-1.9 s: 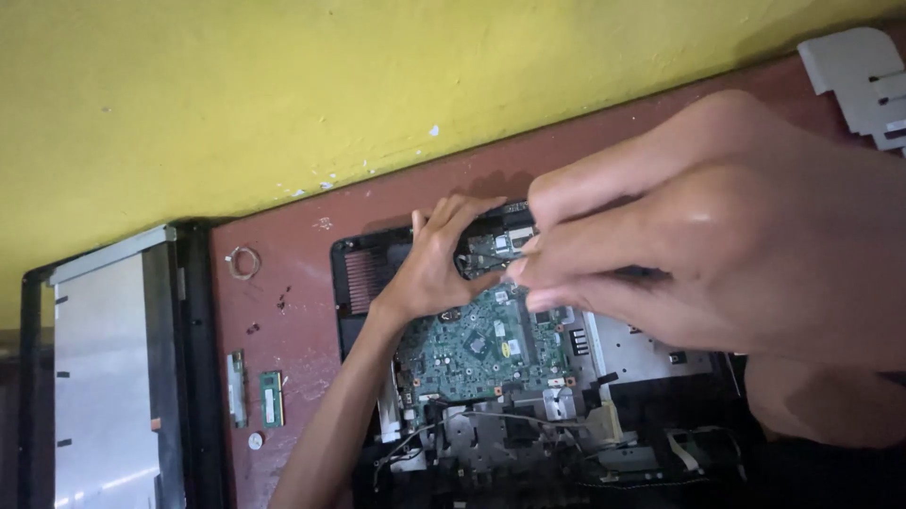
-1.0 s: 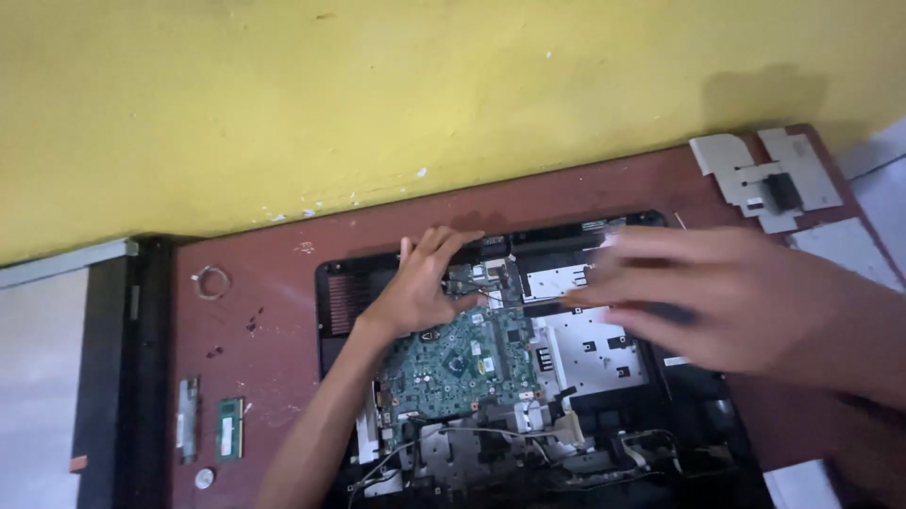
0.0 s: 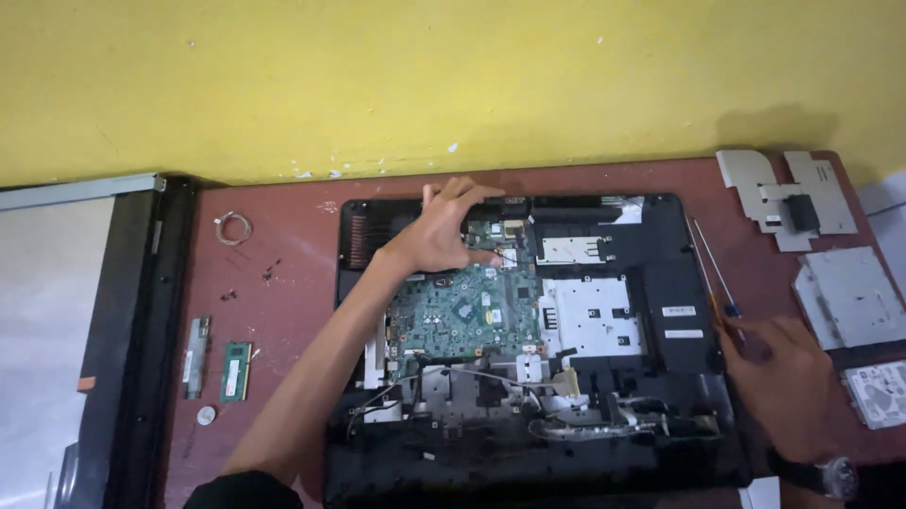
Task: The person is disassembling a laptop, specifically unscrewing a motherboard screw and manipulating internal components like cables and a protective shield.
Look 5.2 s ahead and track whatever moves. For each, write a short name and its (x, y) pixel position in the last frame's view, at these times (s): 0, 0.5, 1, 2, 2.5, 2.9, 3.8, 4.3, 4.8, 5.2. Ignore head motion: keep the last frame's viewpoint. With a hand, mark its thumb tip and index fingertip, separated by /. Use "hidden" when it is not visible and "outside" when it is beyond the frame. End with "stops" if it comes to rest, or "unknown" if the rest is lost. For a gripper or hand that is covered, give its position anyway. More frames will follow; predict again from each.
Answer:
left hand: (503, 266)/(503, 193) (479, 259)/(481, 239) (513, 249)/(508, 194) (512, 266)/(512, 196) (510, 267)/(510, 197) (508, 267)/(508, 196) (490, 253)/(494, 237) (496, 255)/(495, 248) (499, 246)/(500, 241) (505, 259)/(504, 251)
right hand: (725, 329)/(732, 321) (563, 277)/(553, 266) (551, 271)/(545, 271) (551, 284)/(549, 281) (551, 282)/(549, 279) (549, 282)/(549, 281) (539, 282)/(537, 258) (531, 284)/(525, 246) (529, 282)/(517, 250) (539, 268)/(536, 251)

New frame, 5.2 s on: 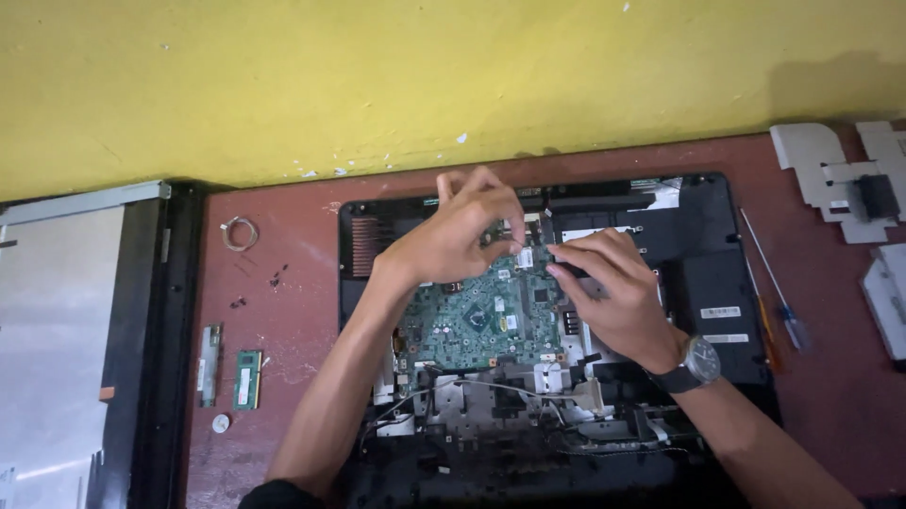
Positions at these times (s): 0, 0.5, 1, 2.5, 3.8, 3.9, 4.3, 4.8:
left hand: (515, 257)/(514, 249) (520, 263)/(519, 257) (502, 257)/(502, 251) (496, 254)/(496, 253) (495, 257)/(499, 254) (495, 258)/(497, 254) (496, 256)/(499, 252) (495, 254)/(499, 236)
right hand: (553, 268)/(549, 251) (537, 252)/(536, 256) (532, 242)/(529, 242) (522, 242)/(523, 234) stops

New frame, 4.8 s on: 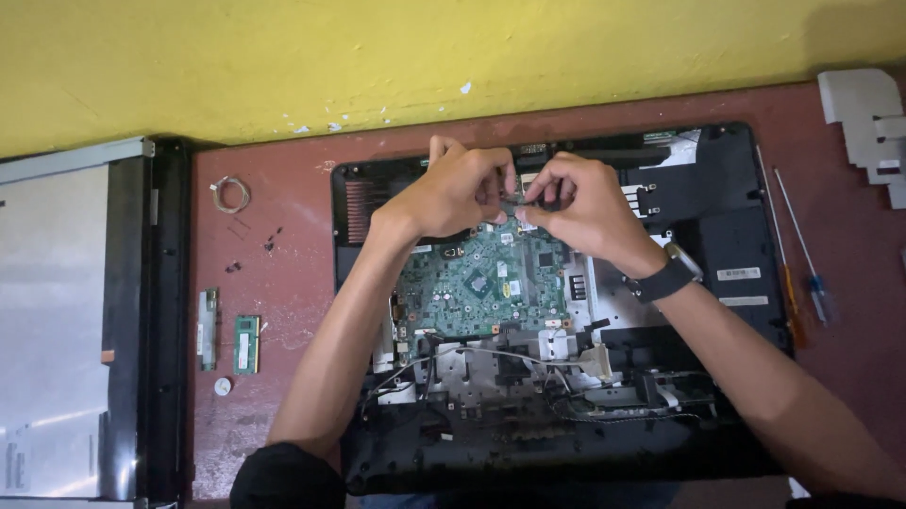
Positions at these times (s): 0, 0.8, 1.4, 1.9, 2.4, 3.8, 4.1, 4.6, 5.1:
green RAM module: (246, 344) (246, 344) (246, 344) (246, 344) (246, 347) (487, 260) (492, 263) (496, 262) (505, 262)
left hand: (499, 220)/(504, 200) (498, 220)/(507, 200) (440, 164)/(440, 144) (217, 263)/(209, 252) (237, 381)/(249, 325) (486, 304)/(489, 229) (487, 294)/(494, 232) (492, 289)/(503, 232) (502, 292)/(510, 231)
right hand: (526, 214)/(528, 202) (526, 212)/(526, 200) (528, 212)/(529, 201) (528, 211)/(528, 197) (523, 204)/(532, 194) (528, 260)/(540, 254) (521, 275)/(535, 268) (537, 268)/(542, 272) (536, 266)/(545, 273)

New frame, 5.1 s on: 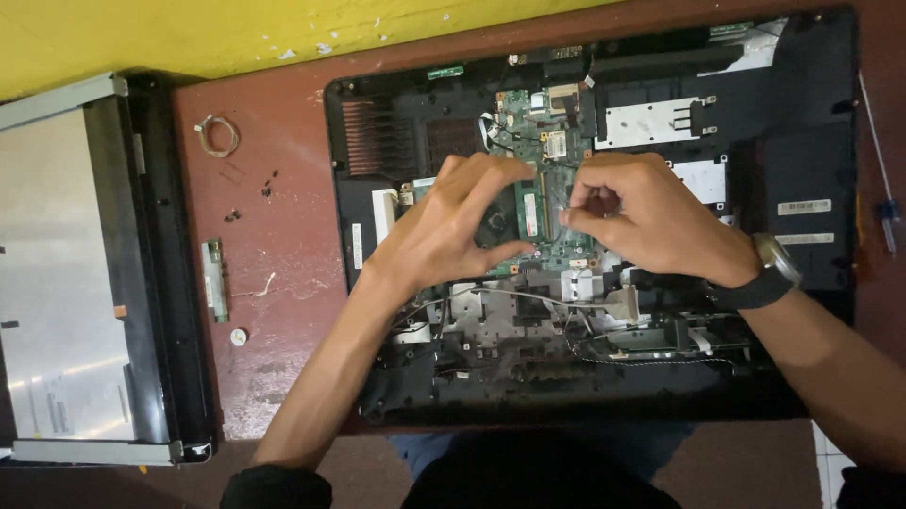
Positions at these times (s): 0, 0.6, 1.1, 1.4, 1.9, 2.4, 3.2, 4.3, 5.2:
left hand: (526, 245)/(538, 175) (529, 247)/(540, 180) (532, 250)/(543, 186) (533, 252)/(544, 187) (535, 253)/(543, 188) (539, 253)/(544, 190) (520, 227)/(514, 206) (522, 221)/(503, 208) (526, 223)/(505, 209)

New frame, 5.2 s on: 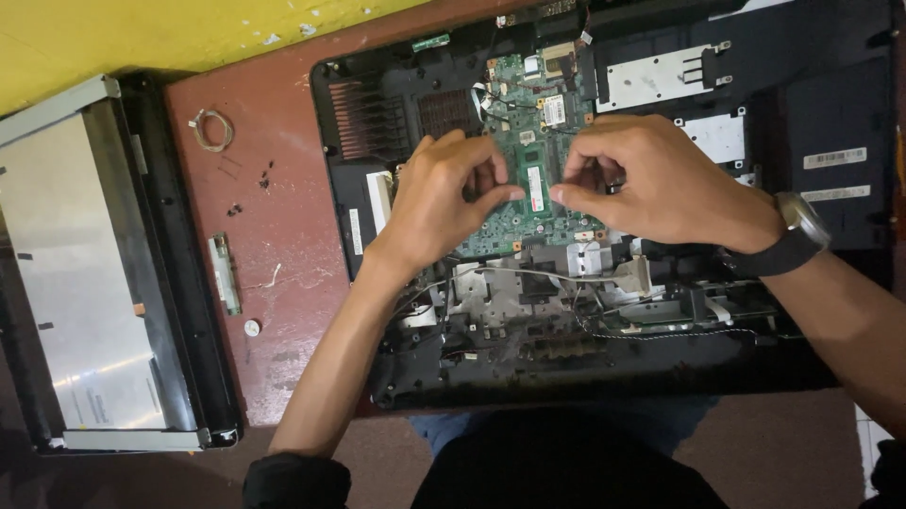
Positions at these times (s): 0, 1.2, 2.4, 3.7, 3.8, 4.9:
left hand: (524, 198)/(500, 184) (522, 196)/(523, 144) (522, 217)/(522, 149) (199, 257)/(189, 244) (195, 269)/(193, 263) (316, 261)/(308, 265)
right hand: (556, 199)/(571, 199) (563, 188)/(539, 147) (550, 208)/(531, 154) (547, 205)/(526, 150) (546, 206)/(526, 154) (539, 204)/(516, 151)

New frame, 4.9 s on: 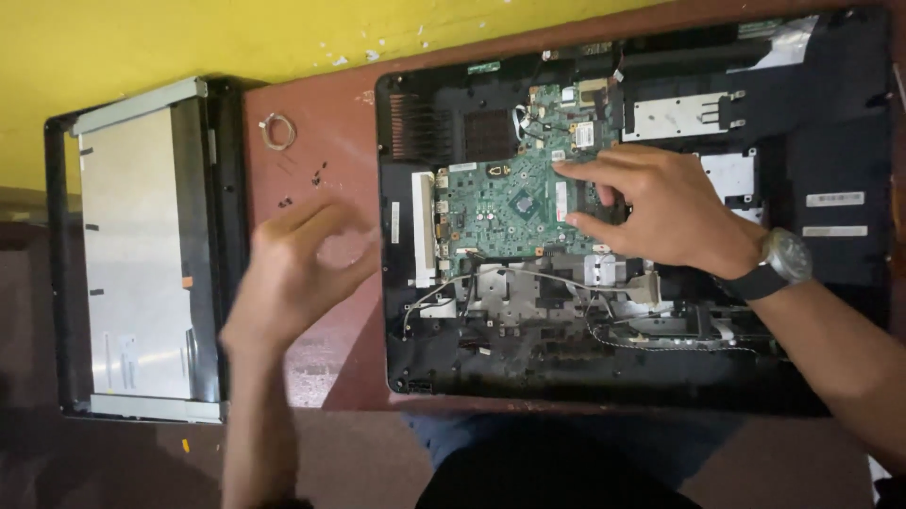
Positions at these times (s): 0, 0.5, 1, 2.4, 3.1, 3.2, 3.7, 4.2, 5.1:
left hand: (372, 240)/(366, 241) (498, 185)/(506, 166) (495, 187)/(501, 171) (501, 188)/(505, 172) (497, 185)/(503, 173) (499, 185)/(503, 176) (490, 158)/(494, 143) (503, 174)/(498, 134) (501, 183)/(503, 145)
right hand: (570, 219)/(555, 170) (572, 221)/(564, 184) stops

